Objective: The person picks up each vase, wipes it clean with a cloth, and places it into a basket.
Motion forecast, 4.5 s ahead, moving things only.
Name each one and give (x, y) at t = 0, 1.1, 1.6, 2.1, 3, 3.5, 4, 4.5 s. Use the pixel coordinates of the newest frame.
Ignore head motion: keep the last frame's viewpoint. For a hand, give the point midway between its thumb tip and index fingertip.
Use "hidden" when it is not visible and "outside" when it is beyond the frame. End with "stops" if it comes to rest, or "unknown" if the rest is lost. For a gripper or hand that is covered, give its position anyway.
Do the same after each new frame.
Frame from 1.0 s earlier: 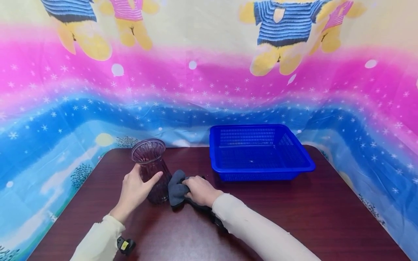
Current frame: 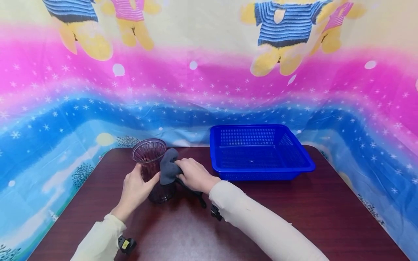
dark gray cloth: (170, 167) (178, 187) (178, 189) (176, 184) (170, 167) (172, 176) (177, 184) (178, 188)
right hand: (177, 172) (186, 192) (187, 194) (185, 189) (177, 171) (180, 180) (184, 190) (185, 193)

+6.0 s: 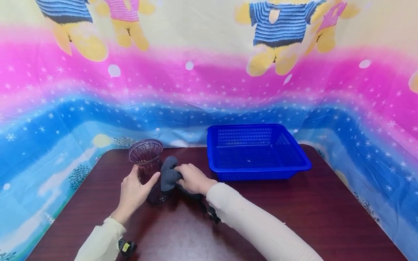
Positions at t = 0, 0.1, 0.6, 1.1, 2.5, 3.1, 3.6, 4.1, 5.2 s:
dark gray cloth: (170, 175) (169, 172) (167, 169) (170, 175) (175, 187) (175, 186) (172, 181) (169, 174) (170, 175)
right hand: (176, 180) (175, 178) (173, 175) (176, 180) (182, 192) (182, 192) (180, 188) (176, 180) (177, 182)

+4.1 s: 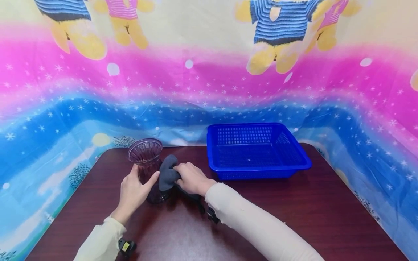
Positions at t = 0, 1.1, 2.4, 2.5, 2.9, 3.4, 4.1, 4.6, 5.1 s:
dark gray cloth: (168, 173) (169, 175) (174, 186) (174, 186) (174, 185) (172, 181) (167, 172) (167, 172) (169, 175)
right hand: (176, 180) (177, 181) (182, 191) (182, 191) (181, 191) (179, 187) (174, 177) (174, 177) (176, 181)

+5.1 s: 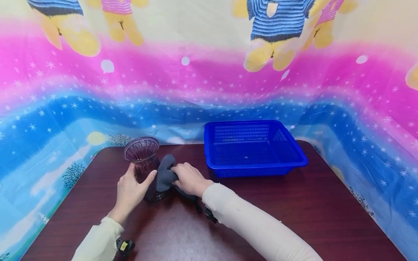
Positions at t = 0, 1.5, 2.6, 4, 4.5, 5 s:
dark gray cloth: (166, 174) (171, 184) stops
right hand: (173, 180) (179, 191) stops

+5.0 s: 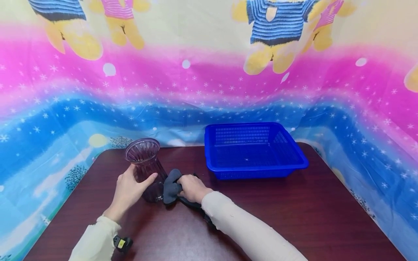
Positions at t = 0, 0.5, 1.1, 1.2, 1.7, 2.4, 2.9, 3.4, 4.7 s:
dark gray cloth: (172, 187) (172, 187) (172, 185) (171, 184) (165, 174) (163, 171) (166, 176) (171, 184) (170, 183)
right hand: (180, 194) (180, 195) (179, 192) (178, 190) (173, 181) (171, 177) (174, 183) (178, 191) (178, 190)

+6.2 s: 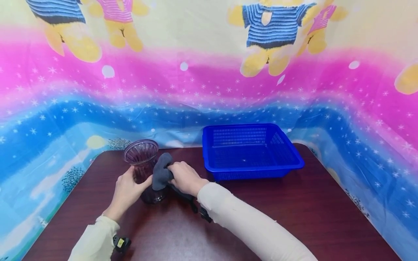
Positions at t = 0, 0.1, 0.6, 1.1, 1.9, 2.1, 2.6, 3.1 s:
dark gray cloth: (162, 173) (163, 174) (167, 181) (170, 186) (170, 186) (169, 185) (166, 180) (162, 171)
right hand: (170, 180) (171, 181) (176, 189) (179, 193) (178, 194) (178, 193) (175, 186) (171, 178)

